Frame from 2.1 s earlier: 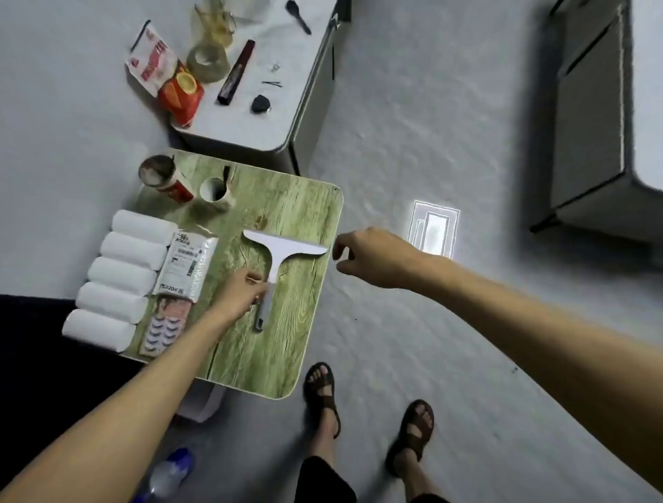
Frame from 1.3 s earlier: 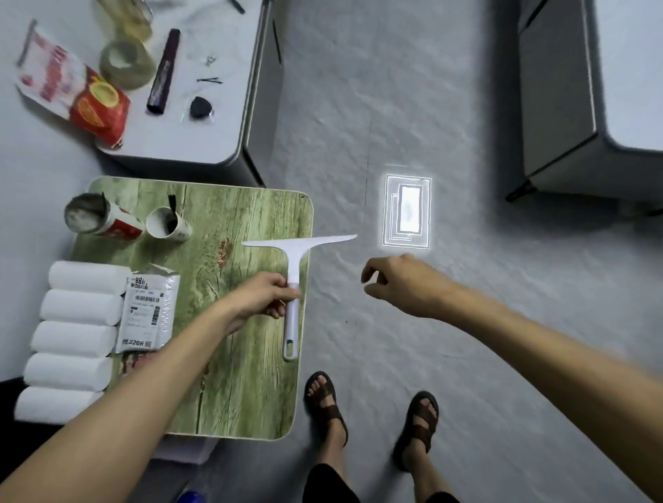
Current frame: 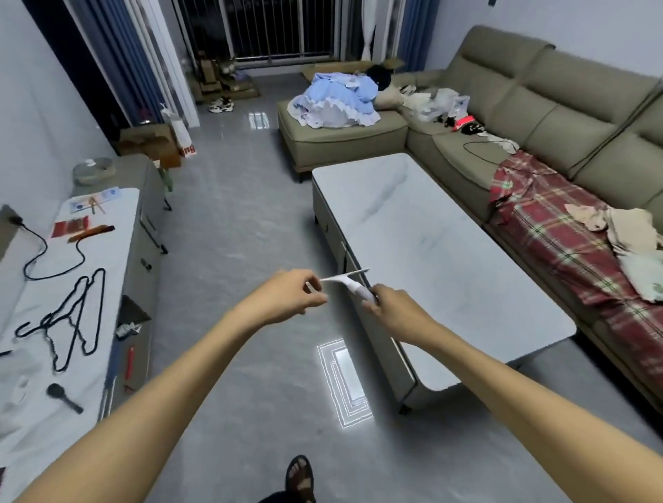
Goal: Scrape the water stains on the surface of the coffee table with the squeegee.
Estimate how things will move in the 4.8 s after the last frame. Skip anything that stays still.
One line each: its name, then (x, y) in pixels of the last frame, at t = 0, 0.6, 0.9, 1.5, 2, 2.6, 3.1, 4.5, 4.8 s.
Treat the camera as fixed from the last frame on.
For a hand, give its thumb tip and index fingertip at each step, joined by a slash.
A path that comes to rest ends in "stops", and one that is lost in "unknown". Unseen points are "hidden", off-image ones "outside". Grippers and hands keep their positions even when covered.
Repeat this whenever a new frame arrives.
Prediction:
white plastic squeegee: (349, 283) (365, 177) (360, 133) (377, 113) (398, 124) (410, 141) (402, 150) (410, 145) (406, 146)
left hand: (328, 289)/(321, 288) (334, 161)/(328, 162) (326, 122)/(322, 121) (344, 106)/(347, 103) (363, 117)/(364, 120) (363, 159)/(364, 160) stops
right hand: (363, 293)/(374, 306) (371, 175)/(378, 190) (367, 135)/(373, 143) (378, 114)/(376, 122) (397, 126)/(393, 132) (408, 143)/(410, 145) (400, 153)/(404, 153) stops

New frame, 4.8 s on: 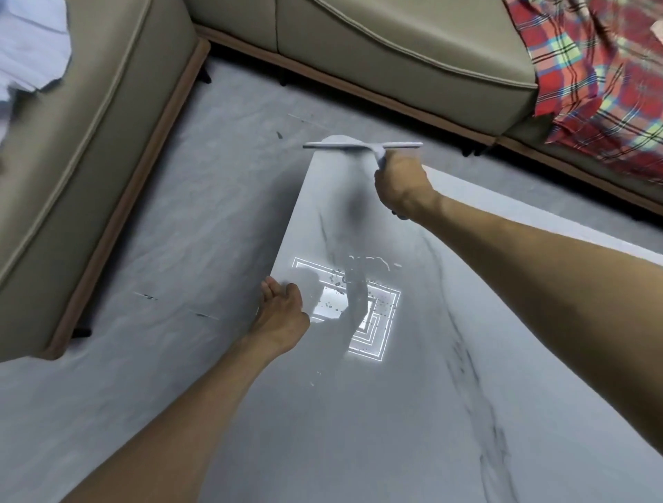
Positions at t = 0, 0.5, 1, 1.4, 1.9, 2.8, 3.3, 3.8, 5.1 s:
white plastic squeegee: (377, 152) (429, 273) (458, 188) (358, 197) (436, 329) (322, 350) (349, 440) outside (317, 477)
left hand: (292, 310)/(289, 298) (291, 313)/(291, 302) (291, 316)/(289, 305) (280, 314)/(282, 300) (273, 345)/(265, 344) (234, 405)/(235, 381) (221, 472)/(222, 469) outside/(191, 483) outside/(224, 492)
right hand: (391, 181)/(386, 175) (469, 318)/(457, 286) (459, 214)/(458, 216) (381, 244)/(374, 214) (489, 365)/(461, 330) (389, 381)/(354, 349) (406, 449)/(375, 419) outside/(265, 490) (373, 488)/(346, 459)

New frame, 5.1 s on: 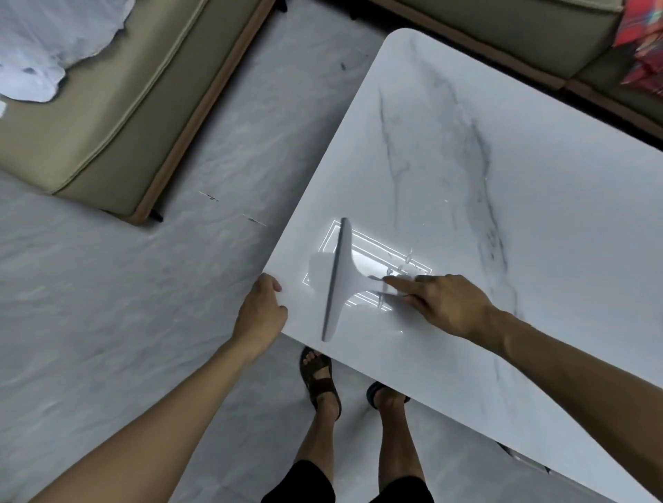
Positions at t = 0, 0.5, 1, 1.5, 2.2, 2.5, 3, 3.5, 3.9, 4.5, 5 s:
white plastic squeegee: (355, 283) (477, 310) (326, 342) (482, 359) (432, 375) (511, 347) (440, 381) (328, 332) (479, 290) (606, 205) (548, 59)
left hand: (274, 307)/(277, 291) (321, 312)/(321, 295) (276, 309)/(272, 304) (350, 347)/(348, 327) (349, 340)/(349, 327) (374, 347)/(372, 331) (342, 325)/(337, 313) (285, 322)/(285, 303) (367, 319)/(368, 305) (407, 263)/(408, 274) (404, 223)/(402, 210)
right hand: (402, 294)/(382, 275) (528, 341)/(509, 313) (371, 344)/(342, 329) (548, 372)/(510, 351) (475, 373)/(445, 364) (571, 352)/(536, 334) (488, 378)/(454, 367) (372, 322)/(345, 314) (539, 303)/(513, 288) (639, 240)/(625, 220) (557, 88)/(546, 84)

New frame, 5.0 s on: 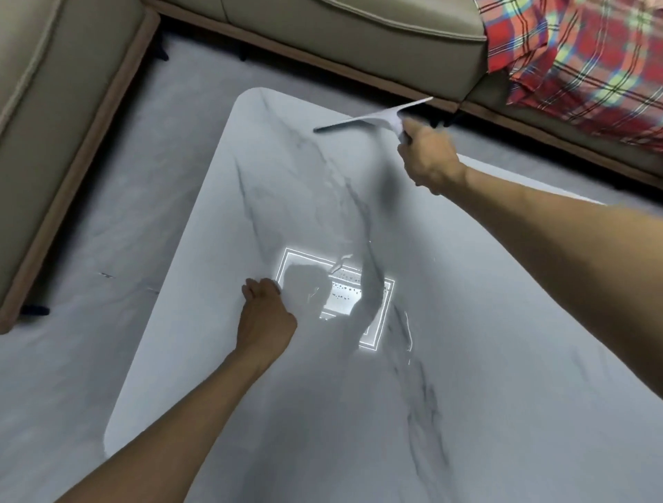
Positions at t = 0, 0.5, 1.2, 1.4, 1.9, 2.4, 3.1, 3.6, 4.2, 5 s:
white plastic squeegee: (391, 119) (460, 243) (368, 180) (396, 258) (459, 201) (308, 224) (486, 296) (489, 179) (593, 224) (593, 302)
left hand: (277, 315)/(276, 297) (285, 317)/(271, 286) (281, 371)/(284, 347) (288, 365)/(278, 339) (289, 359)/(277, 339) (286, 369)/(283, 350) (323, 380)/(319, 361) (381, 352)/(379, 331) (396, 335)/(385, 311) (399, 337)/(387, 313)
right hand: (408, 147)/(396, 145) (504, 292)/(491, 266) (397, 213)/(389, 196) (447, 291)/(427, 262) (484, 221)/(481, 223) (350, 254)/(335, 226) (556, 313)/(528, 284) (512, 207)/(503, 191) (619, 262)/(609, 239) (626, 336)/(613, 311)

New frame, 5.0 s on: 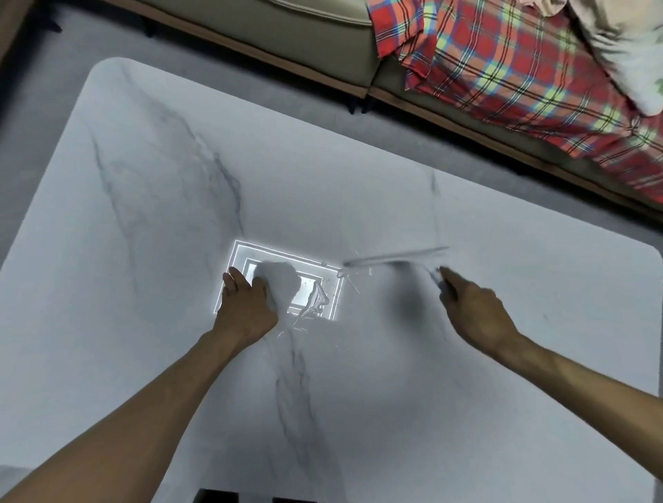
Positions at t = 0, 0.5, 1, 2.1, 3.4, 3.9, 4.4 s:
white plastic squeegee: (424, 261) (325, 183) (422, 287) (206, 435) (220, 501) (378, 463) outside
left hand: (262, 305)/(257, 283) (230, 349)/(227, 331) (230, 351)/(230, 328) (159, 453)/(160, 431) (153, 467)/(161, 460) (212, 452)/(210, 469) (89, 482)/(100, 494)
right hand: (444, 289)/(441, 268) (349, 223)/(344, 201) (466, 317)/(452, 294) (261, 424)/(246, 401) (267, 494)/(251, 470) (428, 484)/(409, 453) (190, 494)/(178, 469)

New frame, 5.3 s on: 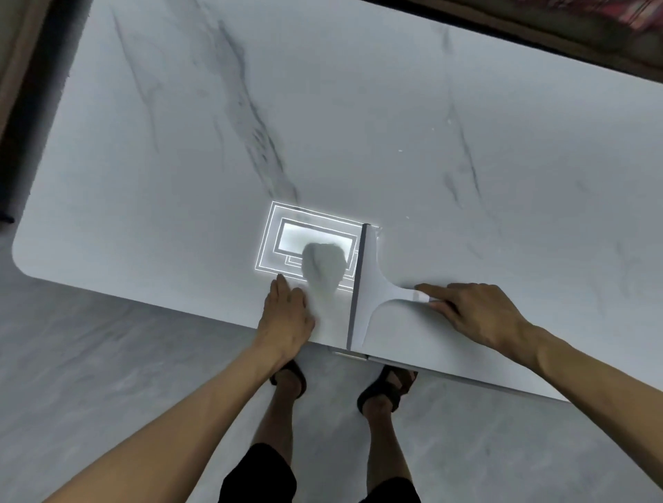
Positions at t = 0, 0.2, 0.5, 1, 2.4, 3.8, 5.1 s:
white plastic squeegee: (383, 291) (435, 293) (445, 308) (411, 334) (479, 296) (493, 87) (514, 25)
left hand: (306, 314)/(298, 303) (317, 315)/(309, 299) (313, 314)/(309, 300) (316, 318)/(306, 298) (346, 302)/(344, 307) (372, 174)/(364, 165) (351, 205)/(348, 204)
right hand: (436, 299)/(420, 285) (492, 300)/(471, 286) (503, 312)/(478, 295) (463, 327)/(440, 315) (538, 297)/(509, 282) (525, 115)/(519, 104) (521, 51)/(510, 54)

